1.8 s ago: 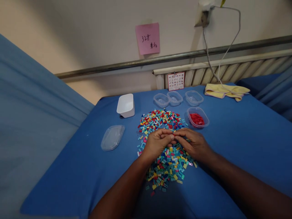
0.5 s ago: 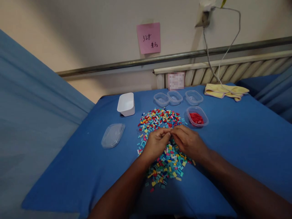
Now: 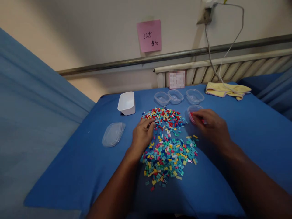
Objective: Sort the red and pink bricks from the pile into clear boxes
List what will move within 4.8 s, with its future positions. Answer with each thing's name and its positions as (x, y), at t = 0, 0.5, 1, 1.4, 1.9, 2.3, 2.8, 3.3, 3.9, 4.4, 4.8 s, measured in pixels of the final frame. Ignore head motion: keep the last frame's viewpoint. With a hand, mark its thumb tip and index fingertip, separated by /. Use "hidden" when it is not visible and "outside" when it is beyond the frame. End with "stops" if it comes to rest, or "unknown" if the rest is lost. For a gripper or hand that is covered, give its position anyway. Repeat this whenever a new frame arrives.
small red brick: hidden hidden hidden hidden (174, 126) (172, 130) (172, 130) (199, 114) hidden hidden hidden
left hand: (155, 124)/(157, 122) (165, 130)/(165, 129) (162, 132)/(164, 130) (165, 134)/(166, 134) (165, 130)/(165, 131) (173, 132)/(172, 133) (174, 136)/(173, 129) (141, 127)/(145, 120) (140, 130)/(143, 131) (139, 132)/(143, 133) (139, 132)/(143, 133)
right hand: (194, 118)/(191, 118) (183, 127)/(177, 124) (178, 129)/(173, 123) (183, 131)/(179, 126) (178, 129)/(174, 127) (174, 133)/(171, 131) (174, 136)/(170, 136) (201, 116)/(199, 114) (176, 128)/(172, 127) (173, 128)/(169, 128) (174, 128)/(167, 128)

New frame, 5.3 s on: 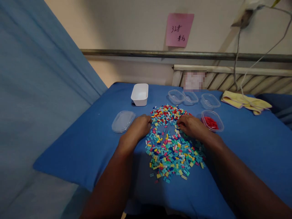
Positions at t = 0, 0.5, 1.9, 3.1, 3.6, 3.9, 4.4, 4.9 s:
left hand: (148, 125)/(152, 126) (149, 122)/(153, 124) (179, 130)/(183, 128) (163, 118)/(166, 116) (166, 125)/(168, 120) (164, 128)/(167, 124) (166, 119)/(165, 119) (166, 122)/(167, 123)
right hand: (181, 125)/(178, 126) (183, 125)/(179, 126) (181, 129)/(180, 125) (180, 134)/(174, 131) (181, 132)/(176, 132) stops

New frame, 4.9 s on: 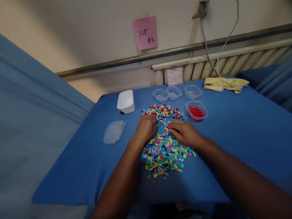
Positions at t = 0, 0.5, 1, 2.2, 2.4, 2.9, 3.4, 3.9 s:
small red brick: hidden (150, 115) (156, 119) (194, 108) hidden hidden hidden hidden
left hand: (156, 123)/(157, 124) (149, 116)/(150, 117) (157, 119)/(156, 120) (148, 123)/(153, 118) (148, 125)/(155, 120) (143, 125)/(145, 127) (146, 125)/(149, 125) (149, 125)/(149, 125)
right hand: (169, 130)/(167, 131) (167, 125)/(165, 122) (164, 123)/(165, 125) (195, 110)/(192, 108) (197, 111)/(193, 107) (171, 131)/(167, 131) stops

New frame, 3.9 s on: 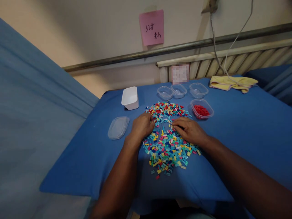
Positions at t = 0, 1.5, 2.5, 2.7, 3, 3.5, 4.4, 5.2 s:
small red brick: hidden hidden (160, 118) (170, 121) (172, 121) (173, 122) (173, 122) (195, 109)
left hand: (153, 121)/(153, 121) (151, 124)/(155, 123) (160, 120)/(161, 121) (172, 123)/(171, 122) (174, 123)/(173, 119) (176, 124)/(171, 121) (176, 123)/(172, 122) (140, 109)/(141, 109)
right hand: (174, 127)/(170, 127) (174, 128)/(170, 128) (173, 127)/(169, 124) (173, 126)/(168, 123) (175, 125)/(171, 124) (176, 123)/(172, 123) (176, 125)/(173, 124) (196, 114)/(193, 112)

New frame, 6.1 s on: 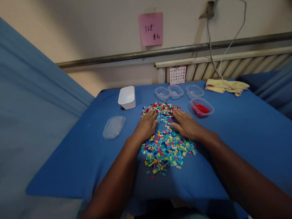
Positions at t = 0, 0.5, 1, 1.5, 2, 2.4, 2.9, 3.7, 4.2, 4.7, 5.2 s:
small red brick: hidden hidden hidden hidden (178, 117) (200, 108) hidden hidden hidden hidden hidden
left hand: (158, 121)/(158, 114) (163, 130)/(164, 120) (168, 133)/(171, 134) (140, 115)/(142, 114) (147, 117)/(150, 115) (147, 117)/(149, 116) (146, 119)/(149, 118) (146, 121)/(148, 120) (146, 122)/(150, 120) (147, 121)/(149, 122) (147, 117)/(147, 115)
right hand: (169, 126)/(170, 113) (163, 143)/(160, 126) (181, 118)/(177, 118) (179, 120)/(178, 121) (178, 119)/(178, 120) (202, 108)/(201, 107) (180, 118)/(176, 115) (177, 119)/(174, 116) (173, 121)/(170, 120) stops

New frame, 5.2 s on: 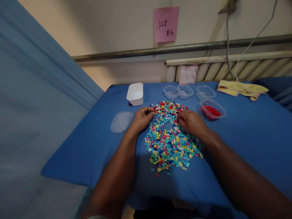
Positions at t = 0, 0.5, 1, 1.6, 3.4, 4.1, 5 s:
left hand: (155, 113)/(155, 112) (174, 118)/(172, 116) (171, 118)/(174, 117) (174, 120)/(176, 121) unknown
right hand: (181, 119)/(177, 120) (172, 117)/(173, 116) (172, 120)/(172, 116) (172, 120)/(171, 117) (192, 117)/(188, 115) (191, 116)/(189, 118) (184, 126)/(180, 123)

